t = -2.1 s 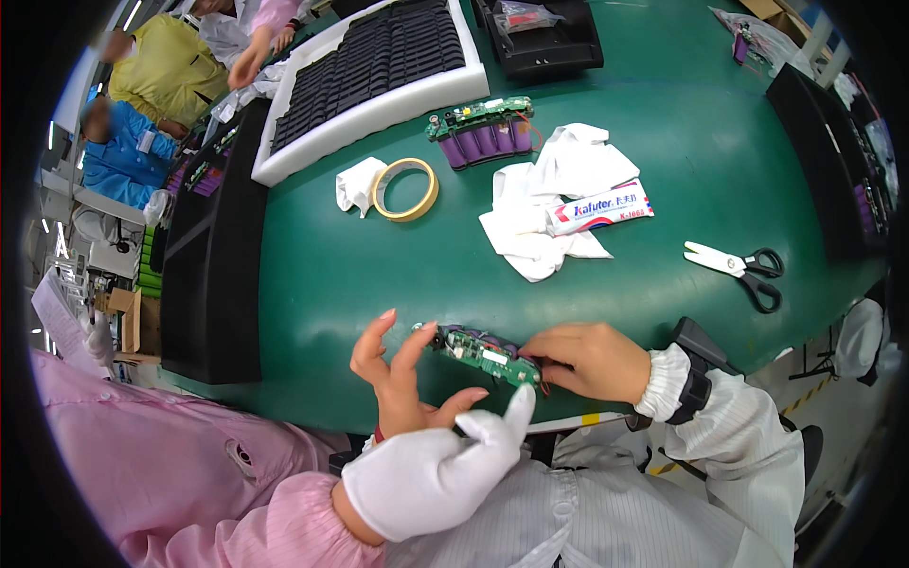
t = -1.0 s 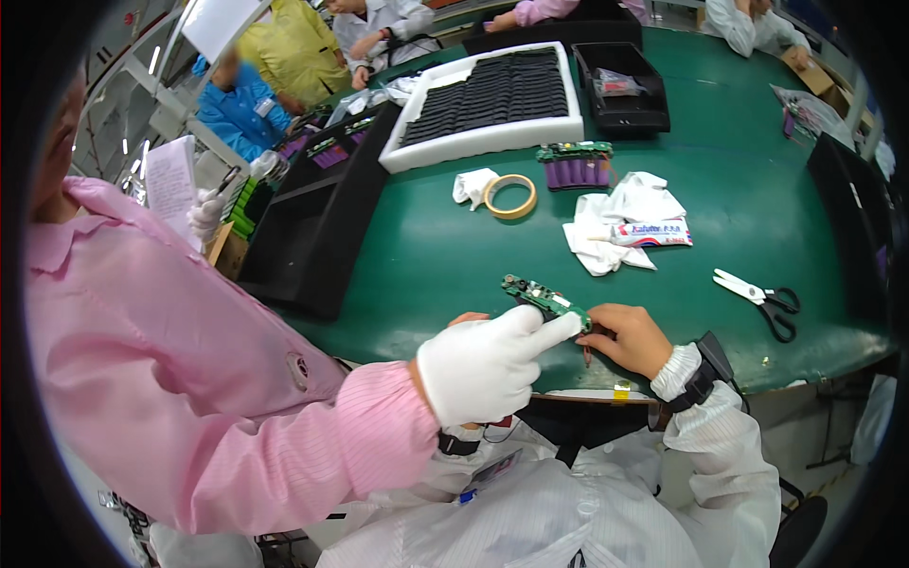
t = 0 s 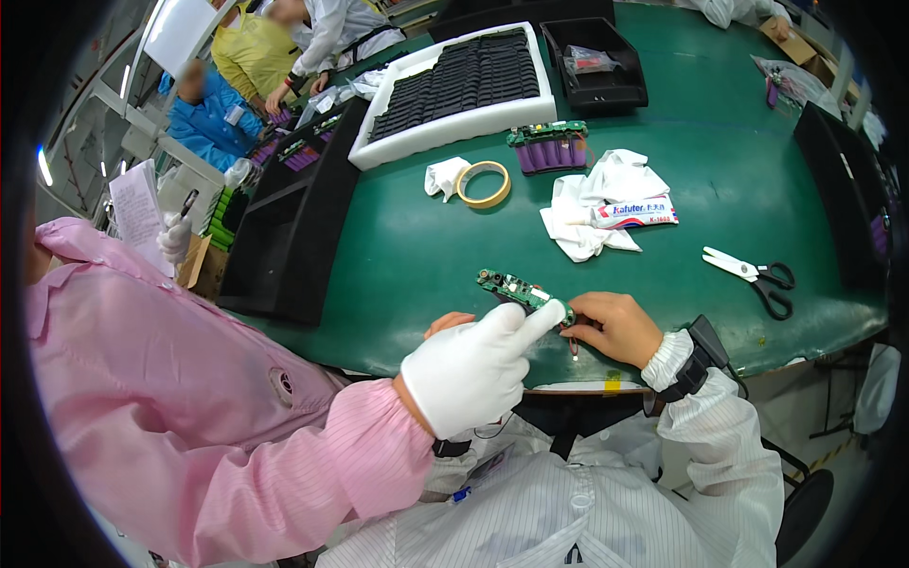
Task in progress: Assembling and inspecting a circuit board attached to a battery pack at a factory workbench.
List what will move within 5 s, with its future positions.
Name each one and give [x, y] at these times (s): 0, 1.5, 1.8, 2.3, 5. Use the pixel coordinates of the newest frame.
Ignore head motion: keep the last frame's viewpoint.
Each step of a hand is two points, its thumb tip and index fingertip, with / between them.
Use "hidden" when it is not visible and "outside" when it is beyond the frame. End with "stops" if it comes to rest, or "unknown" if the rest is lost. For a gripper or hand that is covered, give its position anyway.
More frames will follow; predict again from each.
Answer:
left hand: [487, 380]/[479, 383] [481, 340]/[470, 323] [485, 341]/[491, 334] [477, 314]/[493, 288] [351, 403]/[419, 365]
right hand: [568, 334]/[567, 312] [583, 337]/[563, 296] [607, 288]/[606, 238] [835, 226]/[842, 200] [614, 313]/[626, 282]

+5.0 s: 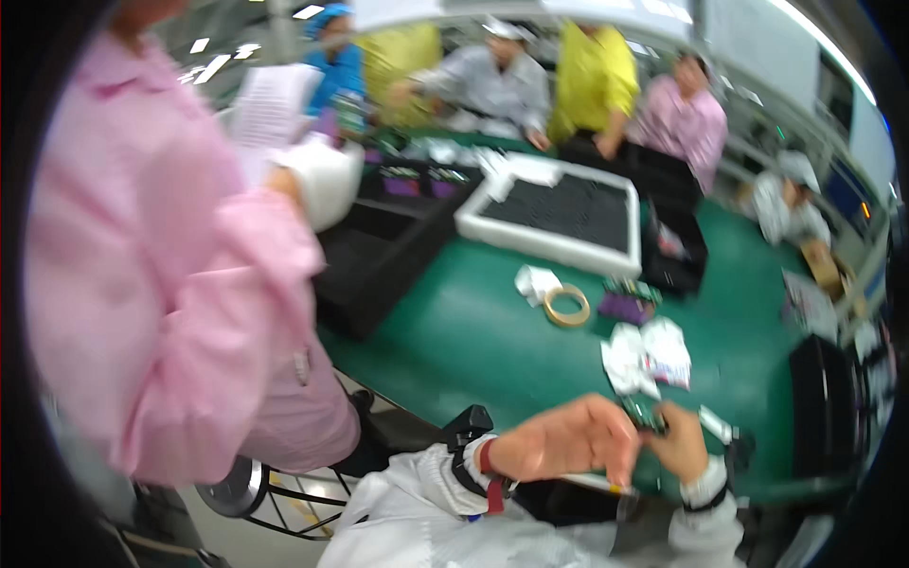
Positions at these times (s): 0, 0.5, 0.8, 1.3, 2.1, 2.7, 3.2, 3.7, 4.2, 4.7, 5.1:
left hand: [522, 441]/[605, 421] [483, 533]/[654, 505] [510, 510]/[663, 481] [537, 508]/[681, 474] [598, 419]/[600, 356] [610, 409]/[617, 381] [616, 445]/[616, 433] [608, 441]/[604, 439] [609, 438]/[602, 438] [608, 442]/[617, 425] [611, 447]/[618, 433]
right hand: [637, 439]/[654, 418] [631, 444]/[646, 395] [669, 443]/[680, 408] [649, 480]/[638, 465] [624, 477]/[630, 463] [645, 440]/[650, 434] [626, 450]/[635, 438] [616, 455]/[628, 443] [613, 458]/[626, 443] [620, 451]/[631, 442] [619, 452]/[634, 440]

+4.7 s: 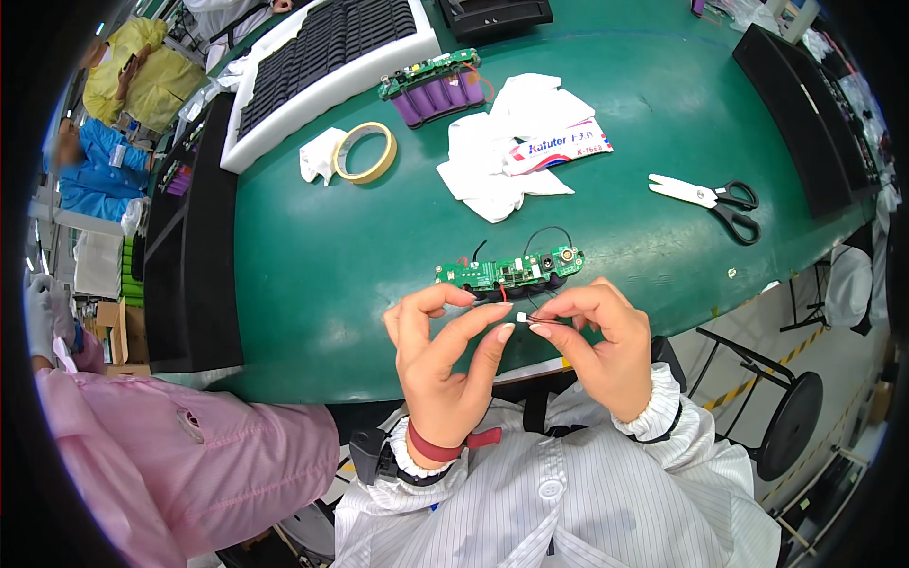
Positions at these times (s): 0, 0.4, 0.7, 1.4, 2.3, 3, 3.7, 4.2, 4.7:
left hand: [506, 333]/[501, 307] [516, 335]/[511, 317] [502, 329]/[494, 318] [499, 287]/[504, 267] [512, 269]/[502, 267] [522, 285]/[525, 279] [568, 408]/[584, 334] [544, 368]/[536, 325] [538, 320]/[520, 298]
right hand: [536, 332]/[544, 315] [535, 334]/[546, 309] [588, 295]/[590, 280] [556, 286]/[546, 270] [535, 278]/[543, 261] [547, 293]/[555, 283] [530, 373]/[524, 364] [547, 343]/[556, 332] [543, 291]/[543, 276]

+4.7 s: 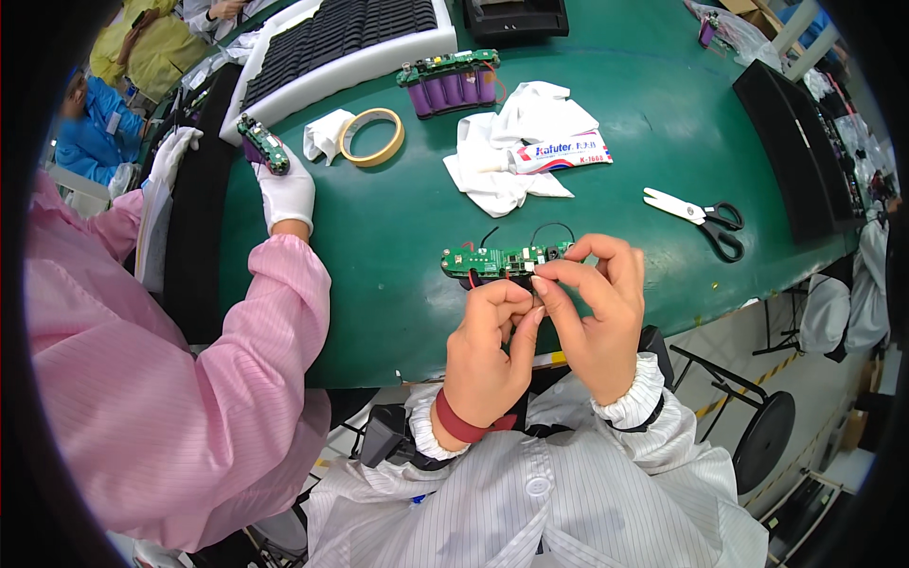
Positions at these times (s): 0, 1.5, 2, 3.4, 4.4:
purple battery pack with green circuit board and loose wires: [508, 266] [516, 258] [509, 270] [528, 270] [516, 270]
left hand: [535, 313]/[521, 289] [514, 232]/[511, 232] [517, 254]/[515, 250] [530, 252]/[525, 251] [516, 260]/[509, 250]
right hand: [542, 285]/[546, 269] [537, 251]/[544, 241] [543, 265]/[544, 260] [549, 259]/[553, 253] [561, 256]/[562, 247]

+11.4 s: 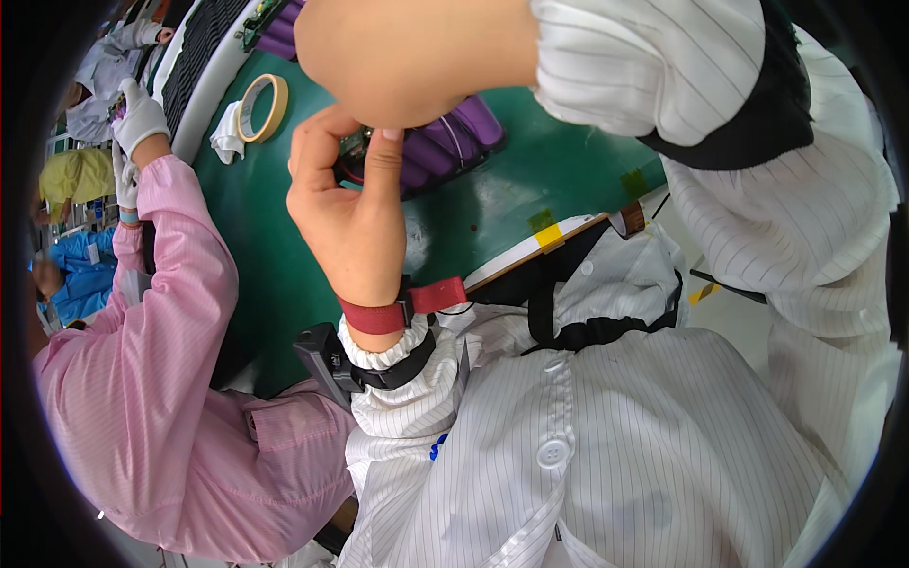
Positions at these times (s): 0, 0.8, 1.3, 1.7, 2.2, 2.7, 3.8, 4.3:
purple battery pack with green circuit board and loose wires: [423, 148] [419, 143] [423, 148] [426, 152] [423, 143] [391, 153] [412, 150] [413, 149]

